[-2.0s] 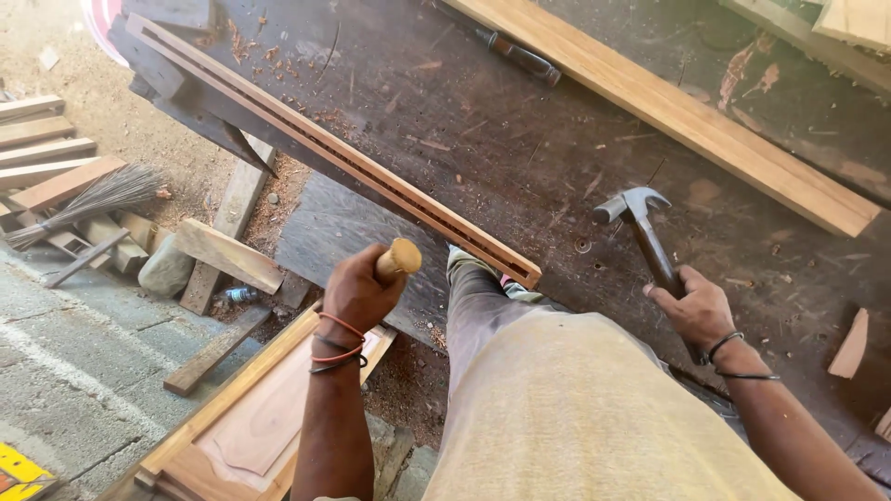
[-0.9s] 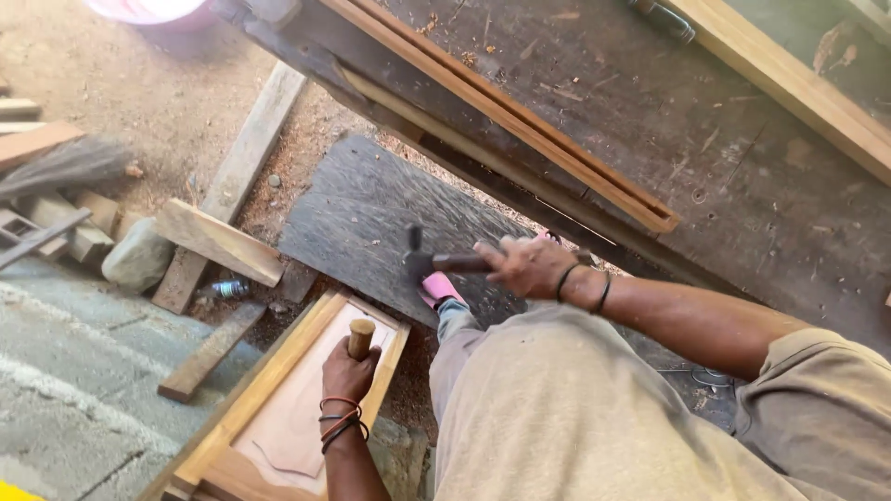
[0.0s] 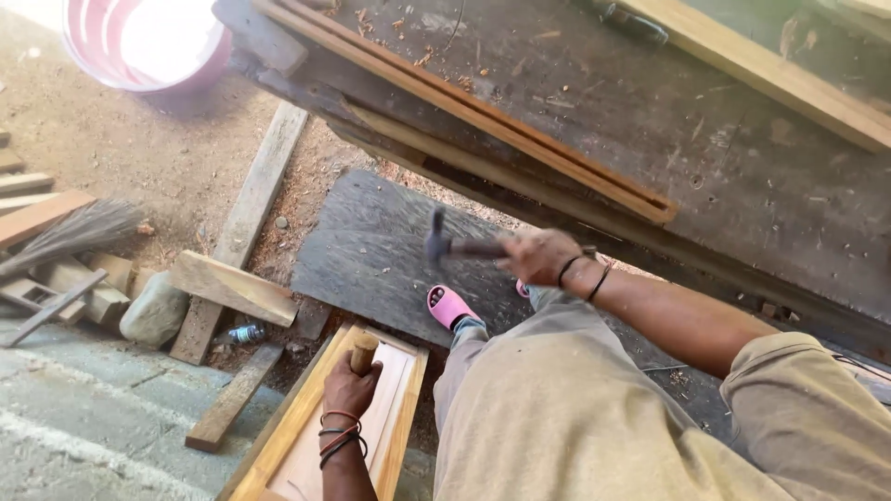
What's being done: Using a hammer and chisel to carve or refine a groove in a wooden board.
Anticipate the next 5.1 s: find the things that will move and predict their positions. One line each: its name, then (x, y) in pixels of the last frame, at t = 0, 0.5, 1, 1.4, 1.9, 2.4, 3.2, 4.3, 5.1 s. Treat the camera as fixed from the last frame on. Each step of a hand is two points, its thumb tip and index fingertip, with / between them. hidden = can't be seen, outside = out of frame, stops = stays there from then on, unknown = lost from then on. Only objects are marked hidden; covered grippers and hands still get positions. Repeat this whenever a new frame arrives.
claw hammer with wooden handle: (476, 248) (505, 211) (658, 173) (758, 149) (745, 162) (768, 184) (735, 178) (871, 149) outside
chisel with wooden handle: (359, 365) (347, 367) (416, 295) (576, 176) (615, 168) (568, 147) (607, 149) (769, 127) (778, 107)
long grooved wooden board: (459, 106) (459, 106) (459, 106) (466, 64) (496, 89) (483, 81) (538, 73) (566, 55) (566, 55)
left hand: (378, 362)/(362, 358) (367, 367)/(349, 363) (460, 270)/(442, 265) (601, 162)/(615, 135) (637, 161)/(636, 161) (603, 149)/(603, 147) (634, 145)/(636, 119) (811, 116)/(787, 117) (804, 93)/(778, 83)
right hand: (503, 257)/(506, 232) (521, 235)/(535, 222) (673, 204)/(679, 191) (765, 171)/(774, 157) (761, 188)/(772, 172) (793, 187)/(800, 169) (760, 166)/(761, 163) (884, 180)/(890, 175) outside

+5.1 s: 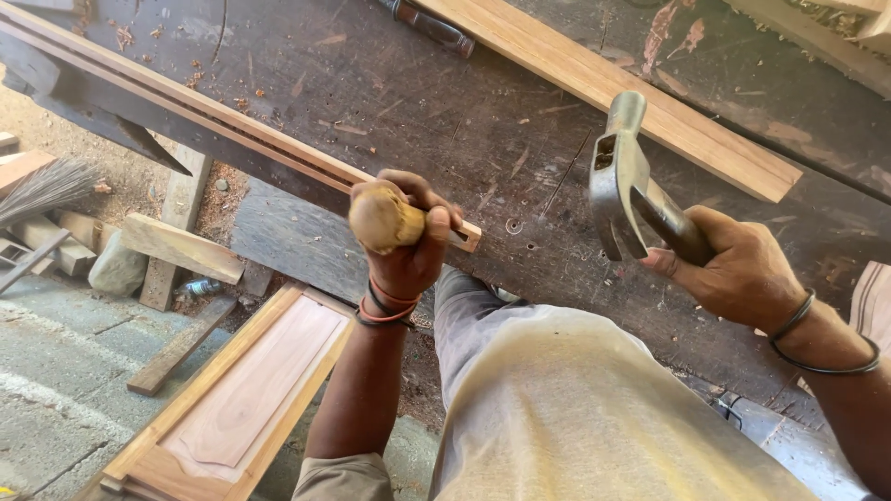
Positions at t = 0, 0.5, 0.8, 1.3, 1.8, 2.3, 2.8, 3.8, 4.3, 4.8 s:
claw hammer with wooden handle: (660, 213) (603, 221) (544, 245) (504, 264) (502, 271) (498, 275) (490, 315) (523, 259) (537, 238) (528, 255)
chisel with wooden handle: (401, 225) (430, 265) (416, 270) (435, 254) (442, 250) (440, 252) (436, 277) (385, 270) (418, 250) (428, 245)
left hand: (443, 207)/(410, 194) (478, 245)/(461, 238) (477, 251)/(471, 234) (476, 260)/(461, 245) (484, 252)/(466, 246) (482, 251)/(466, 249) (476, 256)/(462, 260) (416, 244)/(419, 232) (469, 235)/(465, 221) (462, 241)/(461, 225)
right hand: (647, 264)/(676, 249) (629, 285)/(647, 232) (607, 307)/(611, 242) (579, 325)/(562, 242) (568, 324)/(560, 250) (561, 319)/(563, 252) (556, 337)/(554, 274) (578, 303)/(583, 239) (589, 295)/(595, 228) (585, 306)/(592, 235)

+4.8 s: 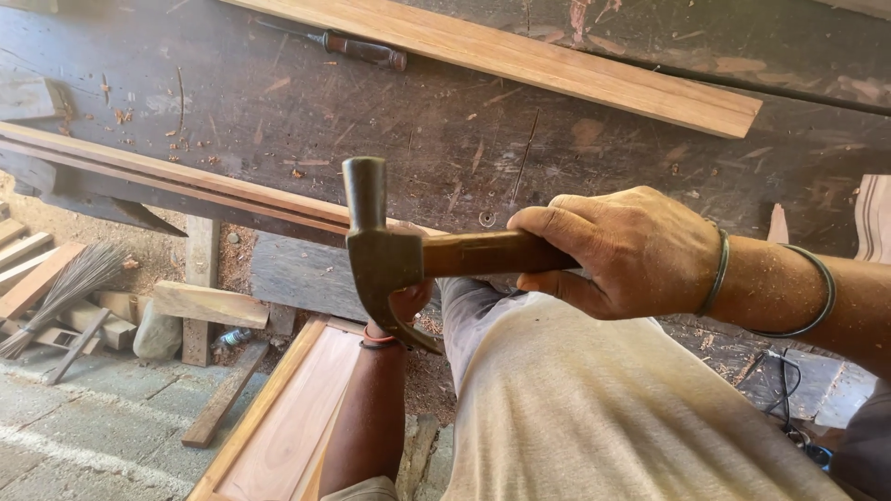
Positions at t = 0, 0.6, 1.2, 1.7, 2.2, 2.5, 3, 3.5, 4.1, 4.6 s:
claw hammer with wooden handle: (462, 255) (466, 273) (450, 293) (462, 256) (469, 239) (463, 273) (457, 280) (453, 293) (468, 254) (471, 245)
chisel with wooden handle: (395, 264) (406, 255) (403, 264) (366, 263) (377, 263) (399, 254) (402, 261) (404, 264) (369, 273) (383, 267)
left hand: (429, 252)/(423, 238) (439, 241)/(427, 250) (442, 244)/(430, 254) (382, 251)/(379, 233) (429, 237)/(420, 226) (431, 234)/(423, 242) (436, 240)/(425, 250) (439, 245)/(426, 253) (406, 253)/(391, 234) (428, 240)/(415, 226)
right hand: (527, 290)/(517, 222) (525, 306)/(514, 241) (511, 319)/(505, 256) (517, 291)/(510, 237) (523, 282)/(519, 218) (524, 303)/(510, 239) (516, 311)/(509, 247) (511, 317)/(503, 257) (522, 291)/(517, 231) (524, 287)/(522, 224)

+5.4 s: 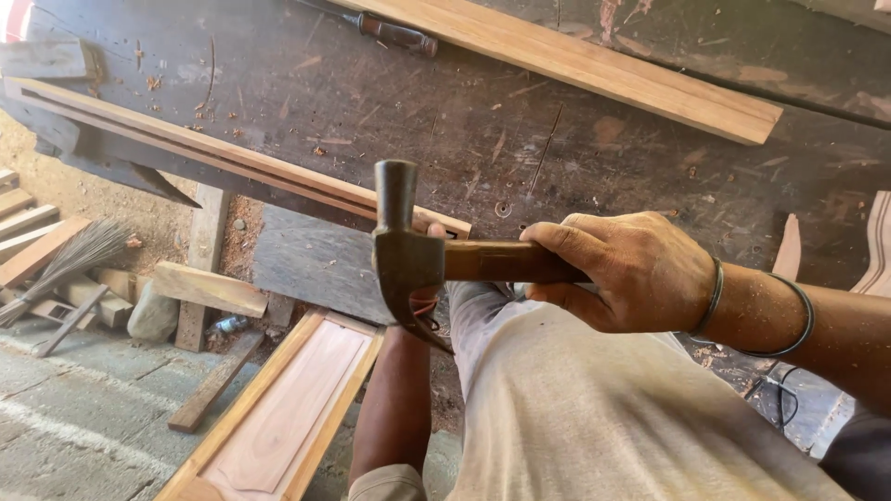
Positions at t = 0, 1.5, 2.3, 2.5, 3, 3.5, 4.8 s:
claw hammer with wooden handle: (480, 260) (557, 208) (611, 244) (607, 244) (612, 186) (535, 247) (424, 312)
chisel with wooden handle: hidden (348, 236) (305, 320) (325, 354) (374, 324) (382, 305) (385, 273)
long grooved wooden board: (237, 160) (238, 186) (268, 186) stops
left hand: (437, 225)/(435, 228) (376, 219)/(385, 206) (296, 316)/(273, 295) (337, 325)/(304, 329) (398, 295)/(392, 300) (405, 278)/(398, 281) (410, 255)/(397, 260)
right hand: (535, 302)/(527, 237) (554, 181)/(555, 172) (640, 251)/(646, 243) (637, 258)/(646, 246) (633, 230)/(656, 211) (573, 290)/(573, 239) (480, 332)/(480, 276)

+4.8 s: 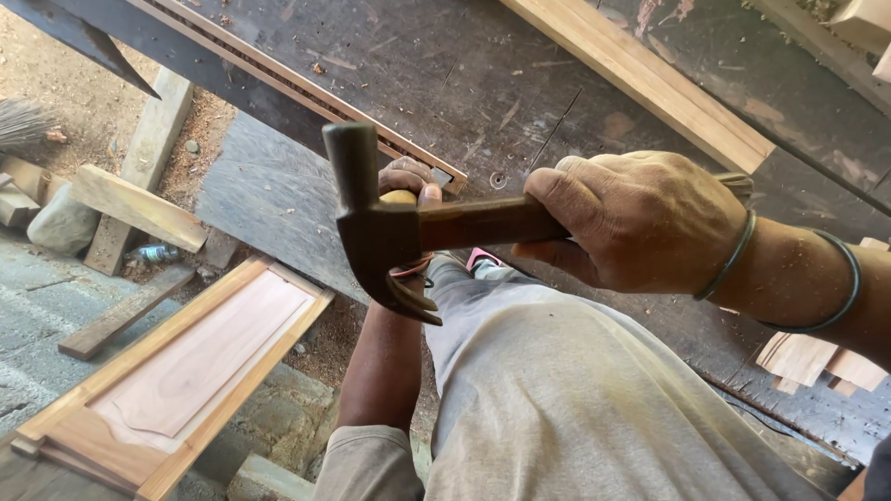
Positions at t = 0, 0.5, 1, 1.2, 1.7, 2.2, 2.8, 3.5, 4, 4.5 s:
claw hammer with wooden handle: (466, 224) (460, 226) (461, 203) (445, 208) (463, 195) (461, 188) (448, 241) (466, 189) (473, 177) (463, 236)
chisel with wooden handle: (405, 200) (406, 195) (409, 180) (395, 182) (365, 209) (383, 224) (399, 210) (373, 202) (392, 231) (413, 217)
left hand: (436, 187)/(421, 189) (439, 178)/(426, 182) (439, 172)/(424, 174) (433, 168)/(418, 172) (410, 188)/(408, 182) (419, 198)/(406, 174) (435, 188)/(422, 190) (438, 183)/(424, 176) (430, 205)/(412, 184) (449, 198)/(435, 207)
right hand: (520, 258)/(539, 196) (510, 253)/(531, 199) (508, 241)/(537, 190) (502, 242)/(526, 183) (510, 237)/(536, 187) (516, 230)/(536, 170) (505, 267)/(521, 204) (523, 232)/(541, 180) (523, 233)/(541, 175) (523, 269)/(531, 200)

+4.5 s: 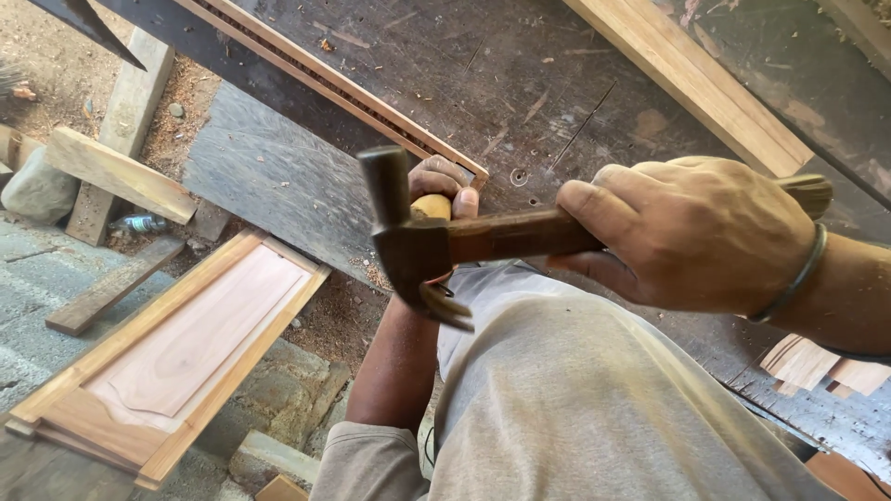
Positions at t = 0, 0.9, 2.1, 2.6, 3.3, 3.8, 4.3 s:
claw hammer with wooden handle: (494, 237) (512, 258) (676, 148) (578, 216) (541, 248) (628, 187) (624, 232)
chisel with wooden handle: (433, 207) (441, 194) (436, 239) (442, 248) (477, 213) (381, 203) (442, 205)
left hand: (473, 187)/(458, 197) (483, 170)/(468, 176) (477, 208)/(463, 218) (495, 220)/(477, 208) (500, 189)/(487, 193) (418, 183)/(394, 176) (495, 222)/(474, 170)
right hand: (560, 277)/(575, 201) (570, 280)/(592, 209) (679, 210)/(708, 162) (624, 264)/(644, 196) (601, 290)/(623, 226) (636, 238)/(659, 202) (637, 261)/(651, 236)

